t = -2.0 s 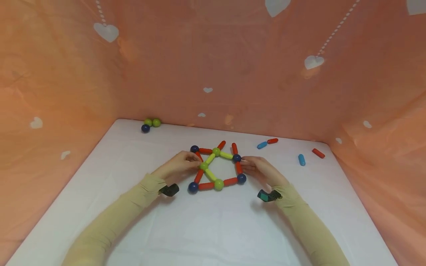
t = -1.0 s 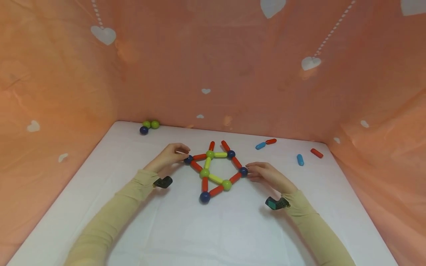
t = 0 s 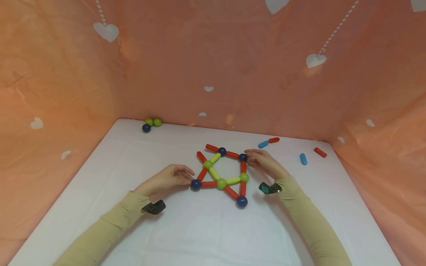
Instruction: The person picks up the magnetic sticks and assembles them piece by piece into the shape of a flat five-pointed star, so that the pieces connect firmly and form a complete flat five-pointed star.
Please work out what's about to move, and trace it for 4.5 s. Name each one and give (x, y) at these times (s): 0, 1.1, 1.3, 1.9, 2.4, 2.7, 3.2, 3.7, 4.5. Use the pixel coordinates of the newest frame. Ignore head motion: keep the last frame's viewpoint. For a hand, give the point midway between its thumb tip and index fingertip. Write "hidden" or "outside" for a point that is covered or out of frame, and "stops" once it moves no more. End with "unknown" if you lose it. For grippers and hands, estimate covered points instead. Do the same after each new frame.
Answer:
dark blue magnetic ball: (146, 128) (147, 127) (146, 127) (154, 133) (185, 142) (194, 146) (198, 147) (202, 146) (202, 148)
left hand: (189, 179) (151, 124) (151, 124) (154, 133) (183, 139) (191, 143) (194, 145) (199, 142) (203, 143)

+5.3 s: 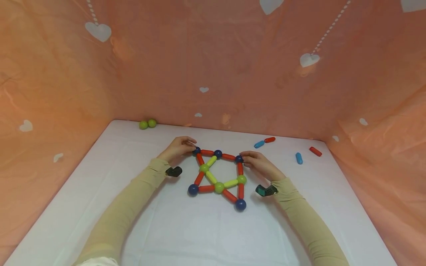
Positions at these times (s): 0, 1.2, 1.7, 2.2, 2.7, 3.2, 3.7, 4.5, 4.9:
magnetic stick and ball star assembly: (220, 174) (219, 174) (213, 171) (209, 169) stops
dark blue magnetic ball: (197, 151) (197, 151) (204, 142) (213, 140) stops
red magnetic stick: (270, 140) (270, 140) (270, 140) (270, 140) hidden hidden hidden hidden (269, 153)
left hand: (193, 146) (195, 185) (181, 168) (177, 155) stops
right hand: (240, 157) (239, 156) (240, 160) (242, 158) (256, 142) (256, 143) (256, 144) (257, 143) (260, 141)

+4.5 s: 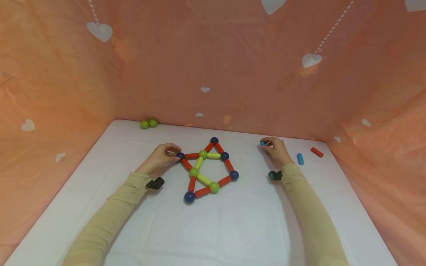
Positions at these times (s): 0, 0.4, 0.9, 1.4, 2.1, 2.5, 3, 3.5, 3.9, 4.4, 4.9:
light blue magnetic stick: (264, 143) (265, 144) (263, 143) (245, 146) (234, 153) stops
light blue magnetic stick: (300, 159) (300, 159) (300, 159) (300, 159) (300, 159) (300, 159) (300, 159) (300, 159) (300, 158) (298, 158) (278, 154)
right hand: (258, 144) (261, 141) (260, 140) (245, 142) (236, 151) (240, 151) (278, 139) (300, 149) (298, 153) (296, 158) (274, 155)

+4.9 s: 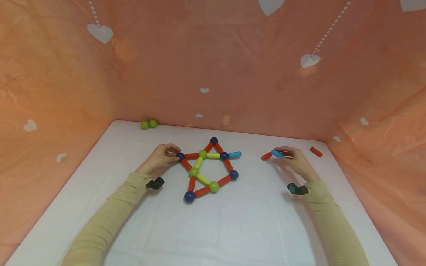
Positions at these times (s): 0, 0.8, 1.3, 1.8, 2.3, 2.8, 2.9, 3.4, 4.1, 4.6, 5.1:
dark blue magnetic ball: (214, 140) (214, 140) (214, 140) (214, 140) (214, 140) (214, 140) (214, 140) (214, 141) (210, 139) (194, 143) (183, 157)
light blue magnetic stick: (235, 154) (235, 154) (235, 154) (235, 154) (235, 156) (235, 156) (235, 156) (235, 156) (233, 151) (221, 143) (207, 145)
light blue magnetic stick: (278, 154) (244, 170) (243, 169) (242, 169) (242, 169) (242, 169) (242, 169) (242, 168) (243, 163) (234, 147) (221, 144)
left hand: (177, 155) (177, 155) (177, 155) (177, 156) (177, 156) (177, 155) (177, 155) (176, 153) (177, 157) (182, 175) (192, 192)
right hand: (273, 154) (242, 171) (239, 168) (243, 155) (241, 150) (253, 151) (253, 156) (239, 180) (238, 176) (239, 159) (235, 154)

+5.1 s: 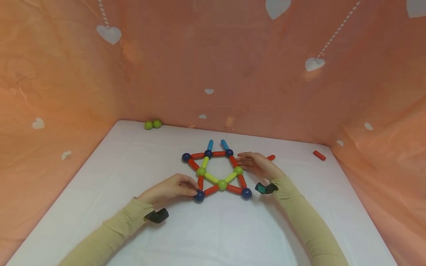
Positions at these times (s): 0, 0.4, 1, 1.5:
dark blue magnetic ball: (186, 157) (186, 157) (186, 157) (184, 166)
left hand: (195, 192) (192, 176) (182, 151) (180, 159)
right hand: (238, 155) (240, 164) (241, 168) (240, 164)

